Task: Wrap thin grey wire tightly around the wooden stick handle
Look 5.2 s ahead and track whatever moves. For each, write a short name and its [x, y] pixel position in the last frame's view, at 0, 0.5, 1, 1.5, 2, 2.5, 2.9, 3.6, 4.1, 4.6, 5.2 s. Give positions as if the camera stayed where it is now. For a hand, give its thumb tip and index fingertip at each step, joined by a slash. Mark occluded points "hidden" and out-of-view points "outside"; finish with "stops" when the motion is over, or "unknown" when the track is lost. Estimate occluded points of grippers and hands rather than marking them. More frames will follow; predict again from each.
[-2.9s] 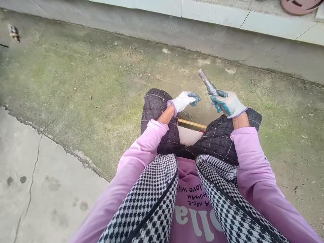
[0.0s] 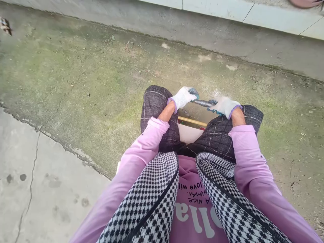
wooden stick handle wound with grey wire: [205, 103] [208, 97] [208, 94] [202, 92] [203, 92] [211, 88] [202, 111] [214, 64] [230, 44] [205, 73] [230, 51]
thin grey wire with a narrow coiled end: hidden hidden hidden hidden hidden hidden hidden hidden [184, 107] [180, 93] [186, 94]
left hand: [196, 99]/[197, 98] [197, 99]/[198, 100] [198, 97]/[203, 90] [202, 93]/[200, 92] [202, 89]/[200, 89] [201, 93]/[202, 95] [198, 100]/[196, 102] [208, 71]/[209, 72] [202, 67]/[204, 67] [200, 58]/[202, 59] [216, 56]/[216, 54]
right hand: [208, 112]/[208, 110] [208, 106]/[211, 103] [207, 97]/[207, 101] [201, 102]/[203, 96] [197, 98]/[201, 99] [210, 91]/[207, 96] [200, 115]/[207, 117] [205, 75]/[210, 74] [211, 46]/[218, 52] [201, 87]/[205, 85] [218, 61]/[224, 60]

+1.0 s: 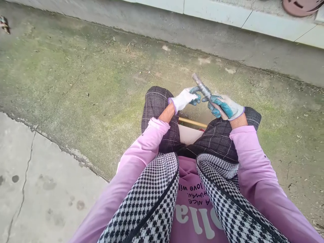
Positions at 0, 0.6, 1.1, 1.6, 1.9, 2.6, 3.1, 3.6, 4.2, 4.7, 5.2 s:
wooden stick handle wound with grey wire: [208, 95] [202, 94] [203, 94] [211, 90] [202, 112] [214, 66] [230, 48] [206, 75] [229, 55] [203, 78] [207, 77]
thin grey wire with a narrow coiled end: hidden hidden hidden hidden hidden hidden [184, 108] [181, 94] [186, 95] [179, 86] hidden
left hand: [199, 99]/[203, 92] [202, 94]/[200, 93] [202, 91]/[200, 91] [201, 95]/[202, 96] [198, 102]/[196, 103] [208, 73]/[209, 75] [202, 70]/[204, 69] [200, 60]/[202, 62] [216, 59]/[216, 57] [205, 58]/[208, 55] [212, 67]/[217, 69]
right hand: [207, 99]/[207, 103] [201, 103]/[202, 98] [197, 100]/[201, 100] [211, 92]/[207, 98] [200, 116]/[207, 118] [205, 77]/[210, 76] [211, 49]/[218, 55] [202, 89]/[205, 87] [217, 64]/[224, 63] [204, 86]/[204, 86] unknown

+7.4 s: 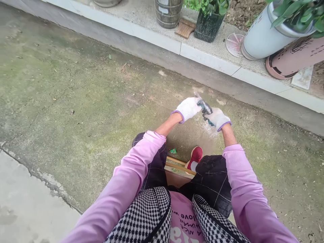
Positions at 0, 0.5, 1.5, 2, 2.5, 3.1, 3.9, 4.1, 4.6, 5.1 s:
wooden stick handle wound with grey wire: [207, 109] [208, 109] [207, 102] [231, 97] [218, 107] [203, 117] [214, 104] [203, 119] [204, 115] [222, 101]
left hand: [200, 108]/[201, 110] [204, 108]/[207, 105] [206, 100]/[206, 96] [206, 109]/[206, 109] [195, 113]/[195, 114] [197, 110]/[197, 110] [198, 110]/[200, 110] [196, 113]/[197, 112] [196, 111]/[199, 113] [201, 105]/[203, 107]
right hand: [201, 118]/[203, 117] [197, 119]/[198, 117] [206, 103]/[204, 109] [229, 96]/[222, 101] unknown

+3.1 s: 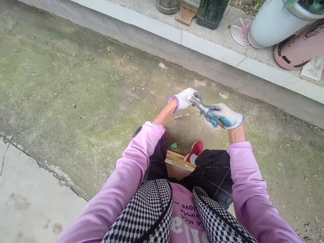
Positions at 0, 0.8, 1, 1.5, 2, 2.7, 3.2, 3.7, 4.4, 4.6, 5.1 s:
wooden stick handle wound with grey wire: [205, 110] [216, 97] [204, 112] [206, 109] [224, 94] [202, 113] [220, 94] [201, 115] [213, 102] [207, 115] [222, 96]
left hand: [198, 103]/[198, 103] [199, 104]/[201, 103] [197, 106]/[198, 106] [197, 105]/[200, 106] [203, 98]/[204, 99] [196, 107]/[198, 108] [201, 103]/[203, 103] [195, 107]/[196, 108] [202, 102]/[204, 104] [203, 107]/[204, 107] [205, 104]/[210, 105]
right hand: [205, 113]/[203, 114] [212, 100]/[210, 103] [203, 117]/[204, 117] [204, 114]/[209, 116] [219, 94]/[215, 97] [199, 117]/[205, 118] [215, 98]/[213, 100] [201, 119]/[205, 121] [211, 106]/[212, 109] [203, 123]/[206, 121] [213, 98]/[217, 102]

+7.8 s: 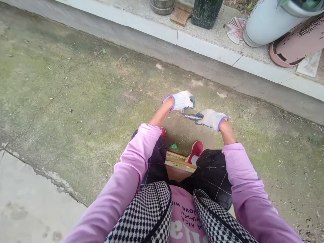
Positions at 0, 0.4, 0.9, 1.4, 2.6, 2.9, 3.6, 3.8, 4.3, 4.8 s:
wooden stick handle wound with grey wire: [195, 117] [212, 95] [195, 119] [214, 95] [204, 110] [211, 96] [200, 116] [200, 115] [205, 106] [211, 95]
thin grey wire with a narrow coiled end: hidden [178, 112] [182, 112] [185, 113] hidden hidden hidden hidden hidden [186, 119]
left hand: [191, 107]/[191, 108] [196, 104]/[200, 106] [193, 102]/[195, 104] [197, 104]/[201, 105] unknown
right hand: [197, 122]/[199, 122] [205, 101]/[209, 101] [195, 128]/[198, 125] [205, 101]/[211, 102] [204, 116]/[208, 116] [204, 105]/[209, 103] [201, 122]/[204, 121] [203, 121]/[205, 120] [204, 113]/[207, 113] [204, 103]/[207, 101]

